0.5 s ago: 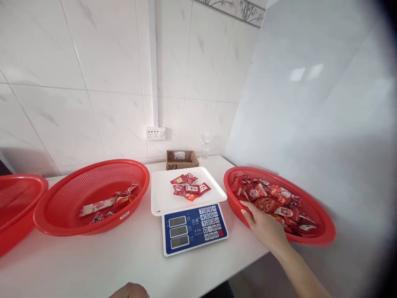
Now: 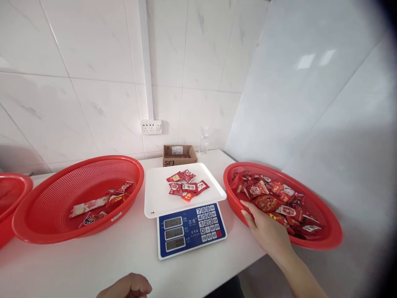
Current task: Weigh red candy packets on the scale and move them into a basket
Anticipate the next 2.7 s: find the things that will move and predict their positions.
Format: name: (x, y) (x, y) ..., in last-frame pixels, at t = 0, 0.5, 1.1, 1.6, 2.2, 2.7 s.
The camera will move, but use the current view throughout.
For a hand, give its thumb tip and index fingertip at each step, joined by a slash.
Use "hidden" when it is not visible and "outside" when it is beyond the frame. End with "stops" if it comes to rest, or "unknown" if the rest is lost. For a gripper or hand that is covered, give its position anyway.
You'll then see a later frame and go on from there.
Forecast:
red and pink patterned candy packet: (187, 175) (187, 175) (187, 175) (194, 179) stops
red candy packet with round white logo: (175, 189) (175, 189) (175, 194) (174, 198) hidden hidden
right hand: (246, 211)/(243, 204) (226, 200)/(222, 187) (191, 186)/(184, 178) (194, 184)/(188, 176) (190, 188)/(188, 181) (203, 187)/(190, 180)

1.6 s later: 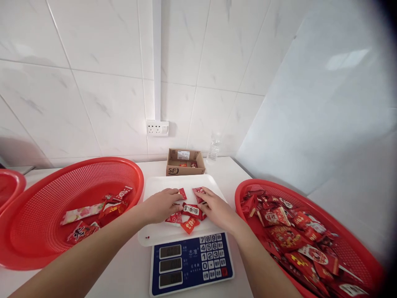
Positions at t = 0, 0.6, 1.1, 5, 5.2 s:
red candy packet with yellow label: (182, 194) (179, 187) (175, 187) stops
red candy packet with round white logo: (174, 218) hidden hidden (171, 205) (171, 205)
dark red candy packet with white strip label: (191, 209) (187, 202) (190, 206) (186, 203) (186, 203)
left hand: (183, 205)/(186, 199) (184, 208)/(184, 193) (188, 222)/(191, 198) (127, 204)/(131, 195) (154, 210)/(157, 197)
right hand: (200, 203)/(193, 191) (194, 208)/(192, 197) (210, 209)/(195, 197) (220, 237)/(213, 221) (201, 213)/(195, 200)

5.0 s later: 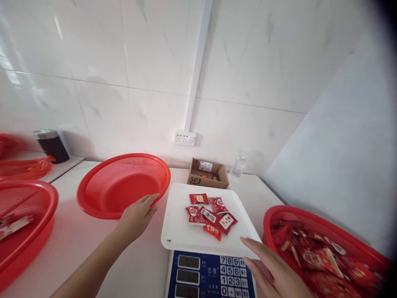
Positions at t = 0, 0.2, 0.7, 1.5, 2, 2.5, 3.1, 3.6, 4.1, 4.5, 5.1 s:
red and pink patterned candy packet: (218, 204) (218, 204) (218, 204) (218, 204) (221, 206) (231, 205) stops
red candy packet with round white logo: (194, 214) (194, 214) (195, 224) (199, 212) (199, 215) (199, 220) (194, 205) (156, 208) (136, 193) (145, 195) (157, 198)
left hand: (155, 203)/(158, 196) (179, 214)/(181, 202) (198, 228)/(203, 224) (214, 227)/(207, 195) (220, 239)/(212, 200) (193, 235)/(196, 208) (194, 201)/(196, 202) (155, 203)/(160, 193) (138, 180)/(139, 181) (175, 196)/(176, 184) (193, 201)/(198, 192)
right hand: (247, 262)/(239, 241) (226, 229)/(219, 214) (213, 229)/(209, 213) (224, 222)/(221, 207) (224, 217)/(217, 200) (263, 253)/(256, 231) (272, 271)/(265, 251) stops

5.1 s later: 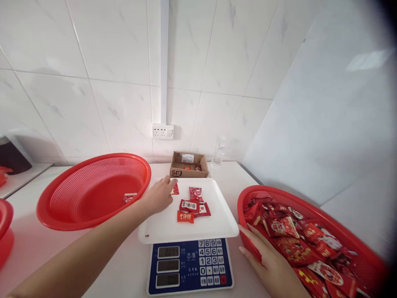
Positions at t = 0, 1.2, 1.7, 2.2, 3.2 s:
red candy packet with yellow label: (174, 188) (116, 192) stops
red and pink patterned candy packet: (195, 193) (195, 193) (195, 193) (186, 190) (177, 178)
dark red candy packet with white strip label: (189, 205) (184, 202) (137, 169) hidden hidden
red candy packet with white square label: (203, 209) (203, 209) (203, 209) (177, 198) hidden
small orange-red candy packet: (185, 217) (164, 231) (129, 198) (78, 211) (78, 211)
left hand: (171, 194)/(176, 185) (185, 203)/(187, 195) (146, 169)/(146, 160) (173, 205)/(191, 186) (183, 181)/(178, 178)

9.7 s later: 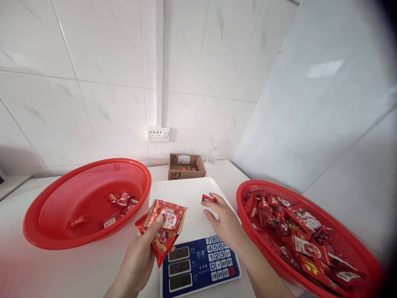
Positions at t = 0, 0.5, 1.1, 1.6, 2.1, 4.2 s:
large red snack packet with yellow print: (159, 236) (167, 226) (166, 209) (176, 205) (171, 201) (175, 205)
red and white snack packet with gold edges: (167, 217) (190, 209) (191, 200) (194, 199) (192, 195) (190, 193)
left hand: (163, 213)/(165, 210) (173, 219)/(169, 205) (166, 208)/(157, 193) (182, 214)/(183, 198) (202, 217)/(201, 200) unknown
right hand: (206, 208)/(200, 203) (196, 210)/(193, 201) (203, 211)/(195, 203) (204, 210)/(195, 198) (215, 208)/(203, 196) (257, 234)/(251, 225)

